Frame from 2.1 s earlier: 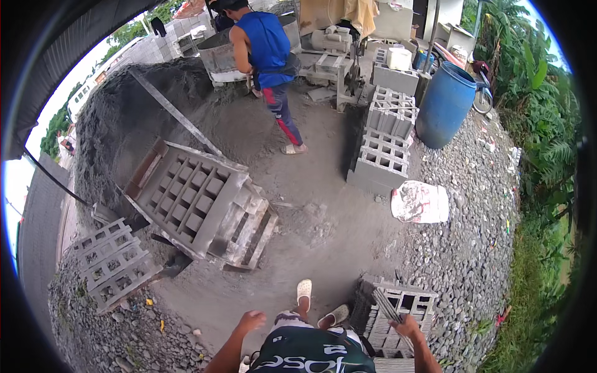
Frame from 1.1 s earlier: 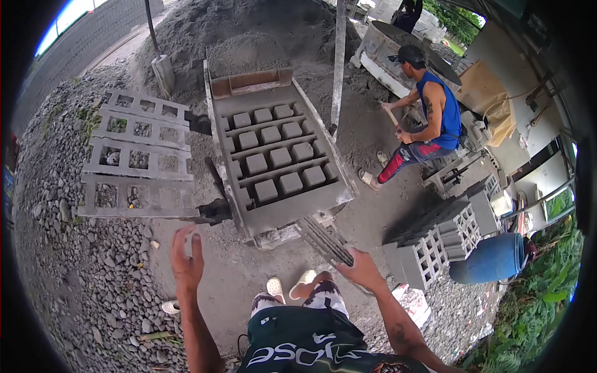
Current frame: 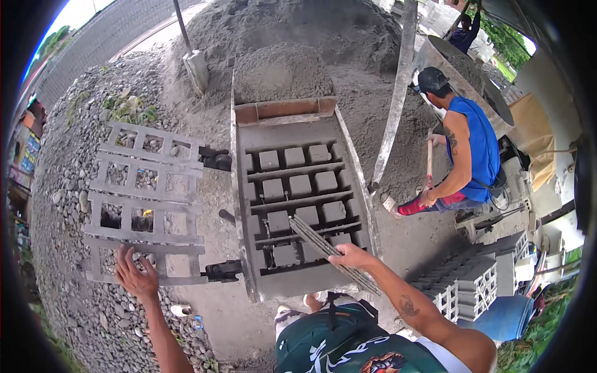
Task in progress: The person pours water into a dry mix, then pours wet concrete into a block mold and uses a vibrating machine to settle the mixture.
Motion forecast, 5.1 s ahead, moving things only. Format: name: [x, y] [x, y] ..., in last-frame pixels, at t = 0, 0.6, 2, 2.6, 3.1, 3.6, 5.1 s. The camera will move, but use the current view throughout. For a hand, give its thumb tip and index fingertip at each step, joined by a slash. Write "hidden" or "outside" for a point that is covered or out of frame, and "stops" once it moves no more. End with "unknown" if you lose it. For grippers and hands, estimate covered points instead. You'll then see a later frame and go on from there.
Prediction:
bunch of gray ladder-shaped mold plates: [331, 252] [294, 148] [299, 183] [302, 214] [311, 248] hidden hidden
right hand: [327, 260]/[330, 260] [298, 162]/[295, 153] [298, 198]/[296, 196] [304, 227]/[299, 223] [308, 272]/[305, 262] [348, 267]/[359, 251] [385, 240]/[380, 249]

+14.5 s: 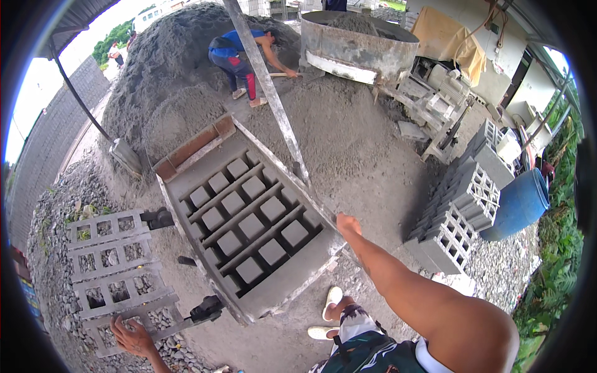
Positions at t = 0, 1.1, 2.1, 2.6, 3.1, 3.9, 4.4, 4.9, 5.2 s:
left hand: [125, 324]/[117, 319] [125, 324]/[117, 319] [125, 324]/[117, 319] [124, 324]/[116, 319] [128, 314]/[112, 312] [372, 331]/[367, 332] [389, 267]/[383, 272] [387, 172]/[381, 177] [407, 132]/[402, 137]
right hand: [339, 213]/[345, 220] [339, 212]/[345, 220] [340, 213]/[345, 221] [339, 213]/[344, 221] [335, 216]/[336, 222] [493, 279]/[493, 283] [452, 248]/[450, 253] [480, 181]/[481, 182] [522, 160]/[522, 158]

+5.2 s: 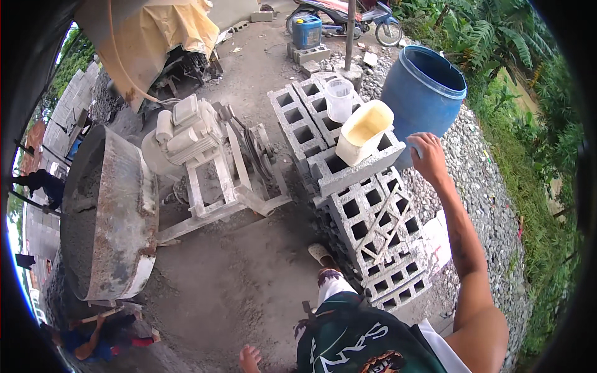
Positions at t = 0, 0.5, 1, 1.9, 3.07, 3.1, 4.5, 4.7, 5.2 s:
white cut-open plastic jug: [364, 133] [362, 135] [337, 179] [209, 309] [181, 312] [187, 318] [169, 311] [201, 343] [283, 360]
left hand: [248, 342]/[251, 341] [246, 321]/[248, 319] [291, 339]/[297, 337] outside/[346, 372] outside/[361, 369] outside/[364, 369] [364, 369]/[366, 363] [366, 371]/[368, 364] [346, 371]/[348, 364]
right hand: [413, 149]/[410, 140] [385, 138]/[385, 133] [347, 175]/[343, 155] [216, 311]/[208, 299] [183, 312]/[178, 305] [189, 319]/[183, 312] [170, 314]/[165, 306] [204, 345]/[202, 340] [289, 357]/[287, 355]

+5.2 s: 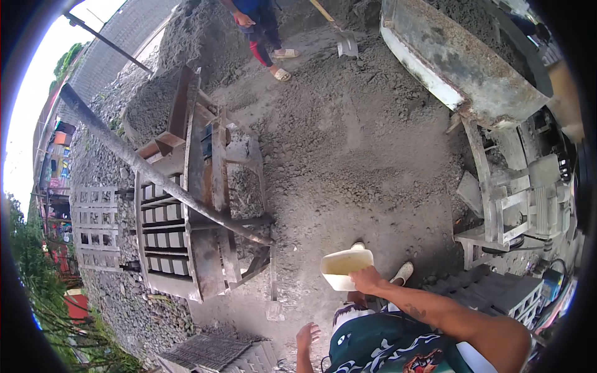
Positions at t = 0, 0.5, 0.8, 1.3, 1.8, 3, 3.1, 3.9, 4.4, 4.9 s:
white cut-open plastic jug: [347, 269] [305, 183] [395, 151] [428, 313] [351, 366] [335, 273] [358, 292] [375, 363] [412, 333] [455, 285]
left hand: [308, 325]/[312, 323] [292, 317]/[296, 315] [295, 319]/[298, 318] [295, 261]/[296, 262] [286, 269]/[286, 271] [247, 276]/[250, 277] [253, 277]/[256, 280] [275, 262]/[278, 263] [267, 261]/[270, 265] [255, 262]/[259, 264]
right hand: [353, 279]/[354, 276] [311, 192]/[313, 188] [387, 163]/[391, 162] [420, 318]/[426, 317] [355, 372]/outside [336, 281]/[342, 282] [352, 301]/[357, 304] [373, 371]/outside outside [458, 289]/[460, 293]

